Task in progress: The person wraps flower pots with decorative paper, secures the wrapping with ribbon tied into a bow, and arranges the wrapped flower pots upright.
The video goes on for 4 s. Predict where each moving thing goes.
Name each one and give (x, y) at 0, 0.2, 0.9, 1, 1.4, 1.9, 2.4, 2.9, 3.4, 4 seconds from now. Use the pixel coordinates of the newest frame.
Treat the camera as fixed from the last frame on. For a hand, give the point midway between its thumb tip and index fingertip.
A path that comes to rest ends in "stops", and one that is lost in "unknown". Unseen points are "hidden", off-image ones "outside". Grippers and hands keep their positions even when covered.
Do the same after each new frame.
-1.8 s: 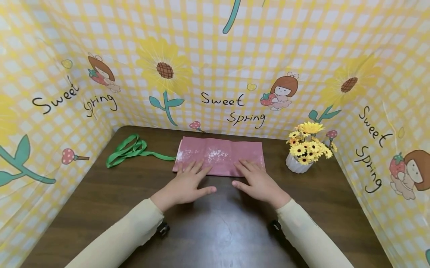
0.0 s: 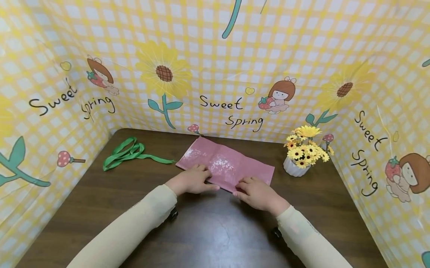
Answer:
pink wrapping paper: (226, 165) (228, 167) (230, 179) (231, 180) (235, 182) (238, 182) (245, 180) stops
left hand: (208, 181) (209, 180) (211, 178) (211, 178) (213, 177) (217, 175) (225, 172) stops
right hand: (227, 189) (226, 193) (219, 207) (218, 206) (217, 207) (232, 188) (239, 187) (243, 187) (259, 183) (264, 182)

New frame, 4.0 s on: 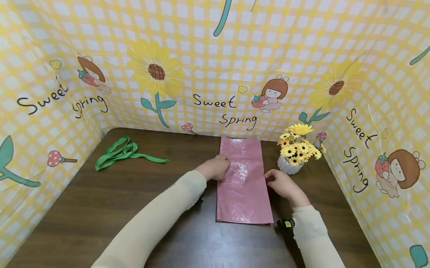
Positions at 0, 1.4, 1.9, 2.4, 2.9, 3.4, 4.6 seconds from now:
pink wrapping paper: (242, 178) (243, 180) (243, 180) (242, 180) (242, 180) (236, 178) (216, 174)
left hand: (220, 172) (250, 162) (254, 165) (251, 161) (241, 159) (226, 148) (173, 149)

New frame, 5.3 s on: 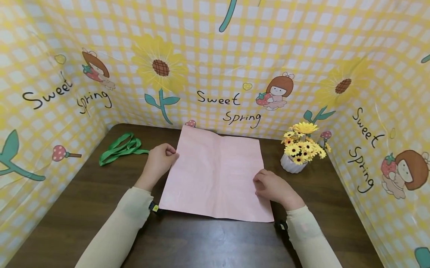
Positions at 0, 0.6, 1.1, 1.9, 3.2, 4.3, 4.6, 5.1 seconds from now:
left hand: (171, 153) (172, 162) (173, 168) (173, 171) stops

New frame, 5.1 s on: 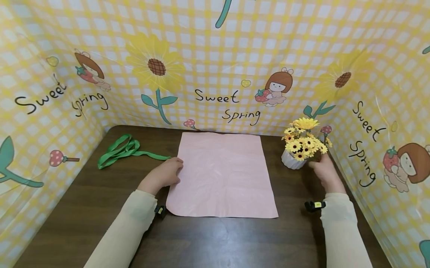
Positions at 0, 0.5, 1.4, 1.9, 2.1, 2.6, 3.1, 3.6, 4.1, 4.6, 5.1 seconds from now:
white pot of yellow flowers: (300, 147) (300, 147) (286, 135) (251, 134) (243, 136) (227, 143) (219, 148) stops
right hand: (306, 152) (289, 150) (275, 138) (243, 137) (235, 139) (221, 145) (215, 150) (212, 151) (214, 150) (216, 150) (213, 151)

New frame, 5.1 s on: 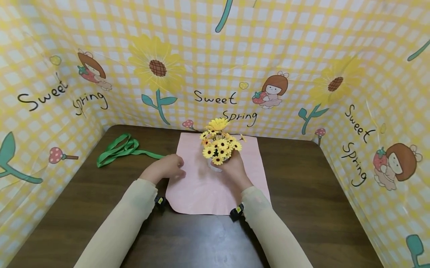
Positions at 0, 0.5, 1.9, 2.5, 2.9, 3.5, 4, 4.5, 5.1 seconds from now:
white pot of yellow flowers: (218, 148) (218, 148) (219, 149) (224, 148) (231, 147) (241, 147) (245, 150) (253, 155) (254, 157)
left hand: (178, 169) (189, 175) (211, 158) (214, 156) (216, 156) (220, 156) (223, 157) (228, 156) (230, 157)
right hand: (211, 151) (222, 156) (249, 188) stops

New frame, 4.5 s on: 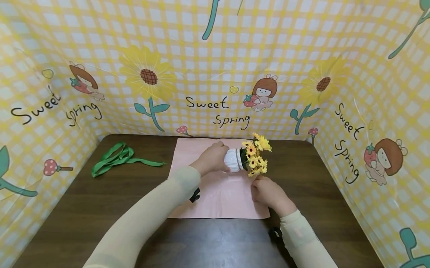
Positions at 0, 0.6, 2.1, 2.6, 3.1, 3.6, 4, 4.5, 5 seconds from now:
left hand: (222, 160) (224, 161) (227, 162) (228, 161) (228, 160) (228, 159) (213, 158) (177, 160) (171, 156)
right hand: (246, 194) (246, 193) (233, 175) (233, 159) (232, 161) stops

